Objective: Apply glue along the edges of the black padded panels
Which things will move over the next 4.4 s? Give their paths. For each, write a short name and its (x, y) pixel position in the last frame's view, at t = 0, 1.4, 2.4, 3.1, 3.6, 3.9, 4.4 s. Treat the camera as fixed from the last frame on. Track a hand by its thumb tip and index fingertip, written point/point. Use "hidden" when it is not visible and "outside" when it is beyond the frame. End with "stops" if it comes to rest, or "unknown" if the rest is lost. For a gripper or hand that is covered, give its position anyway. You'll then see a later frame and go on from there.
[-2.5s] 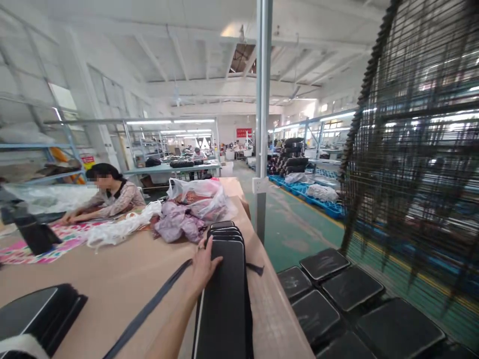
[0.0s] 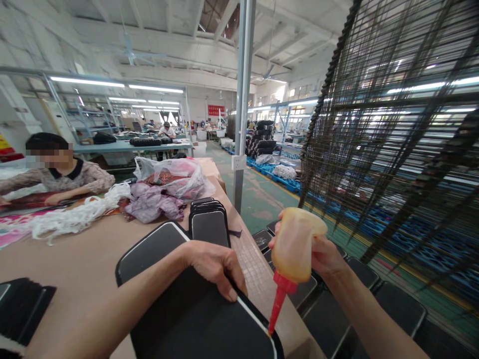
black padded panel: (191, 309) (186, 306) (187, 311) (188, 301) (198, 289) (211, 280) (215, 275)
glue bottle with red nozzle: (296, 251) (309, 249) (311, 262) (314, 263) (326, 262) (324, 257) (314, 251)
left hand: (241, 311)/(252, 317) (219, 265)/(225, 269) (213, 257)/(221, 258) (210, 250)/(216, 253) (213, 241)/(218, 242) (216, 240)/(220, 241) (216, 239)/(219, 241)
right hand: (310, 241)/(284, 217) (323, 245)/(317, 222) (326, 261)/(308, 238) (326, 260)/(317, 233) (333, 262)/(339, 241) (330, 259)/(343, 247) (319, 250)/(332, 242)

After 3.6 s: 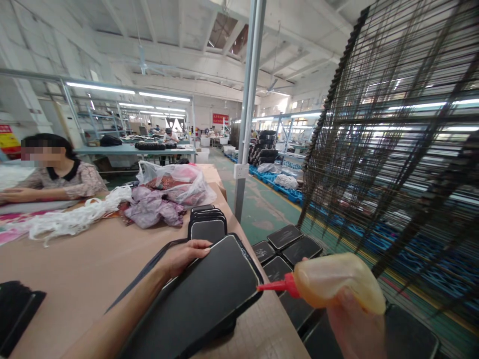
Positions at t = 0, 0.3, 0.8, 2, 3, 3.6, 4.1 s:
black padded panel: (195, 304) (208, 294) (213, 289) (234, 292) (239, 296) (239, 281) (242, 275)
glue bottle with red nozzle: (331, 282) (329, 276) (318, 269) (332, 278) (341, 288) (342, 295) (343, 298)
left hand: (213, 252)/(218, 253) (216, 251)/(219, 252) (216, 250)/(219, 252) (235, 248)/(231, 253) (244, 242)/(240, 244) (243, 232)/(240, 233) (242, 228)/(240, 228)
right hand: (339, 282)/(345, 260) (335, 279)/(349, 266) (324, 268)/(337, 260) (342, 276)/(346, 266) (352, 286)/(352, 268) (355, 292)/(351, 269) (355, 296)/(350, 274)

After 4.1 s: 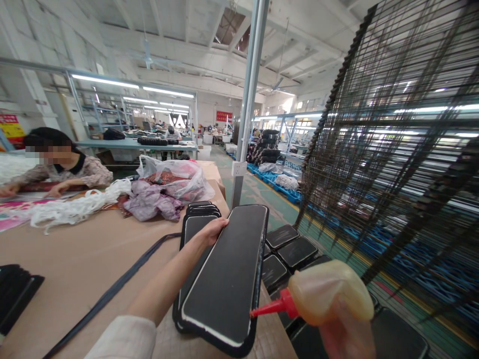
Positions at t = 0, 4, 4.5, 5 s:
black padded panel: (231, 269) (258, 239) (247, 246) (234, 244)
glue bottle with red nozzle: (323, 294) (298, 278) (319, 290) (344, 303)
left hand: (234, 224)/(232, 224) (224, 249)/(235, 247) (253, 224)/(259, 212) (245, 223)/(251, 223)
right hand: (333, 291)/(333, 272) (315, 281)/(299, 273) unknown

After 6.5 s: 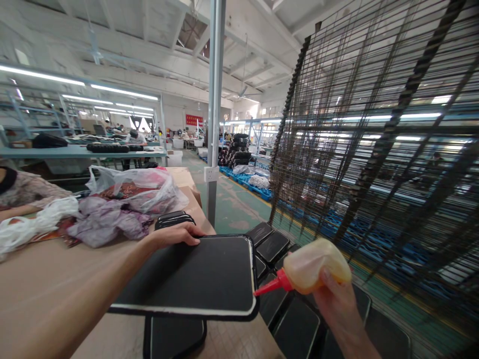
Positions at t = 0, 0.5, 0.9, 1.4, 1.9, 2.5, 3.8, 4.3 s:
black padded panel: (189, 276) (188, 278) (189, 279) (193, 283) (200, 285) (204, 286) (209, 286) (213, 285)
glue bottle with red nozzle: (311, 267) (313, 270) (317, 275) (327, 281) (327, 282) (313, 282) (295, 285) (292, 289)
left hand: (199, 246)/(212, 246) (198, 248)/(212, 246) (198, 248)/(211, 246) (200, 252)/(211, 246) (205, 256)/(213, 252) (207, 257)/(215, 255) (214, 249)/(217, 253) (216, 247)/(217, 251)
right hand: (321, 265)/(318, 255) (322, 267)/(321, 251) (326, 272)/(329, 258) (335, 281)/(346, 271) (335, 281)/(346, 278) (319, 279)/(332, 273) (302, 283)/(311, 274) (298, 285)/(305, 279)

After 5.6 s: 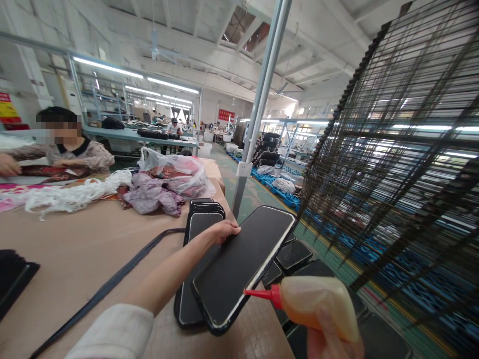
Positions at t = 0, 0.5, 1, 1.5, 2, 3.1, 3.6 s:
black padded panel: (241, 264) (241, 261) (234, 261) (241, 262) (248, 262) (236, 259) (218, 264)
glue bottle with red nozzle: (312, 303) (304, 308) (350, 296) (397, 277) (381, 275) (386, 272) (345, 250)
left hand: (247, 232)/(242, 234) (246, 228)/(241, 230) (244, 227)/(240, 230) (245, 237)/(247, 239) (248, 240)/(251, 242) (230, 240)/(233, 239) (213, 242)/(220, 238)
right hand: (319, 305)/(326, 300) (306, 309)/(314, 299) (367, 296)/(363, 286) (421, 278)/(419, 275) (399, 275)/(404, 271) (404, 272)/(403, 270) (358, 249)/(359, 234)

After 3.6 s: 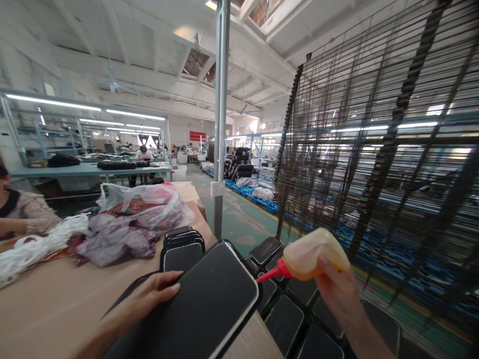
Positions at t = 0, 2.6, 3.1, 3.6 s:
black padded panel: (193, 311) (150, 330) (154, 321) (151, 316)
glue bottle with red nozzle: (310, 256) hidden hidden (208, 275)
left hand: (184, 286)/(195, 277) (137, 315)/(156, 289) (140, 313)/(158, 287) (136, 308)/(154, 285)

